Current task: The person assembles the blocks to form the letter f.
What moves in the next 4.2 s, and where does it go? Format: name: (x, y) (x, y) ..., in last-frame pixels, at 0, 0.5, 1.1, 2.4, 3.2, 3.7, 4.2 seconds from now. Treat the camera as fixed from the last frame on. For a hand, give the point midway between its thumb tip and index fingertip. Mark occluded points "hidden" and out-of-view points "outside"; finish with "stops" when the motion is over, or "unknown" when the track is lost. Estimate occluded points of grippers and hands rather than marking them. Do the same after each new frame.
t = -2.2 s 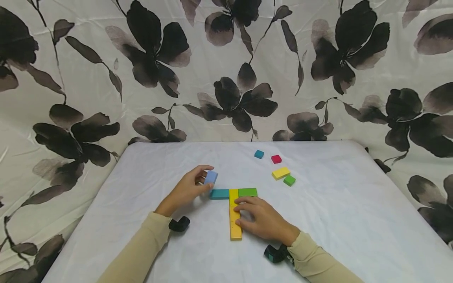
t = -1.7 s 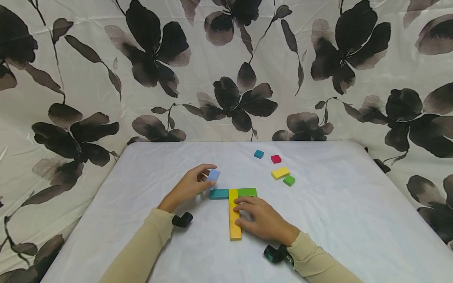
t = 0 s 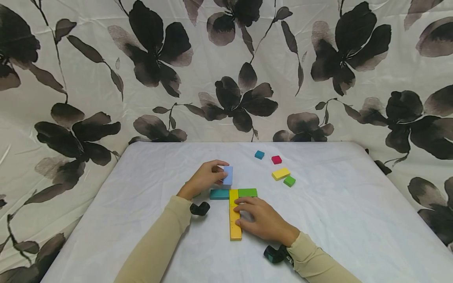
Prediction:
left hand: (222, 169) (225, 170) (226, 172) (226, 175) stops

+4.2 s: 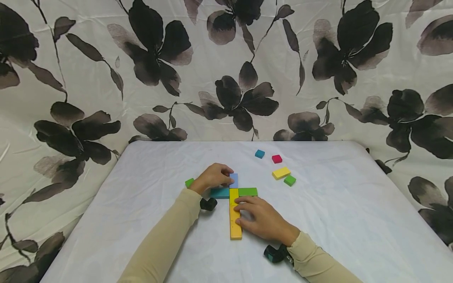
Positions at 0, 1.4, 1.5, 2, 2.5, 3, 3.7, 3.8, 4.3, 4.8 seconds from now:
left hand: (227, 176) (205, 168) (202, 167) (193, 167) (183, 166) (182, 171) (187, 178) (188, 180) stops

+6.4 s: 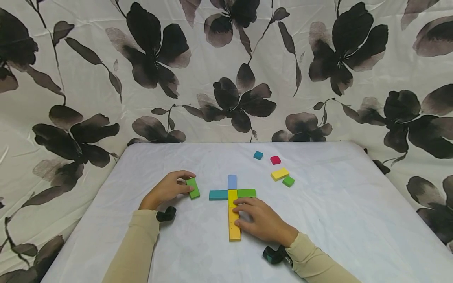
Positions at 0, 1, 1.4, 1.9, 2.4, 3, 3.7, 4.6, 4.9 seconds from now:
green rectangular block: (193, 188) (193, 185) (193, 184) (196, 183) (198, 183) (200, 179) (206, 177) (218, 168) (220, 167)
left hand: (189, 182) (188, 177) (189, 176) (191, 175) (192, 175) (194, 173) (201, 172) (211, 165) (213, 164)

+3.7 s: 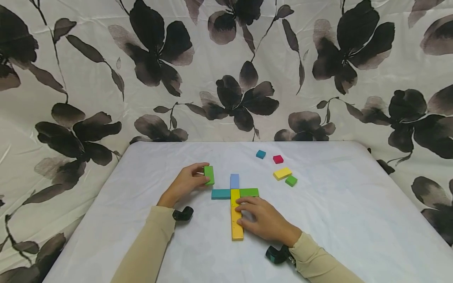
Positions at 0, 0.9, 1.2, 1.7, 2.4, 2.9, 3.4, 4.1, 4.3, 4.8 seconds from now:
green rectangular block: (209, 175) (220, 167) (223, 166) (228, 165) (233, 164) stops
left hand: (203, 171) (213, 164) (216, 162) (220, 161) (225, 159) (227, 161) stops

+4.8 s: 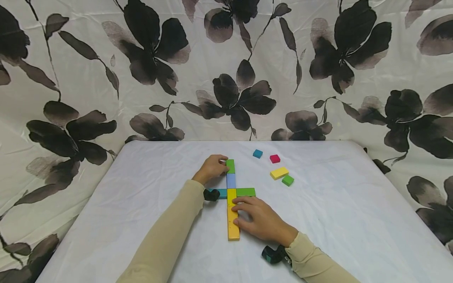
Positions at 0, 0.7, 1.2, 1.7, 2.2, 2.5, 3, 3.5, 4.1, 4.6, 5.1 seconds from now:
left hand: (222, 163) (222, 164) (221, 163) (220, 167) (221, 179) (221, 184) (224, 195) (225, 200) stops

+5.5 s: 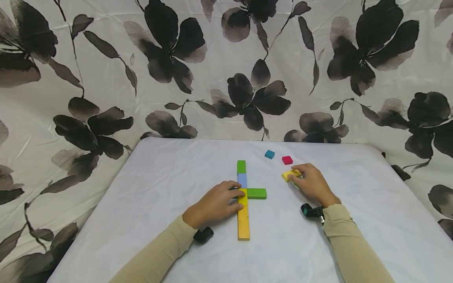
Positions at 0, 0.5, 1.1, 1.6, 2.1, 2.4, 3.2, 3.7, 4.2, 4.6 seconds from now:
short yellow rectangular block: (291, 175) (291, 175) (291, 175) (292, 171) (292, 171) (292, 170) (281, 166) (275, 162) (266, 159) (259, 157)
right hand: (283, 172) (280, 174) (282, 175) (282, 171) (284, 169) (283, 169) (272, 165) (266, 162) (256, 158) (250, 156)

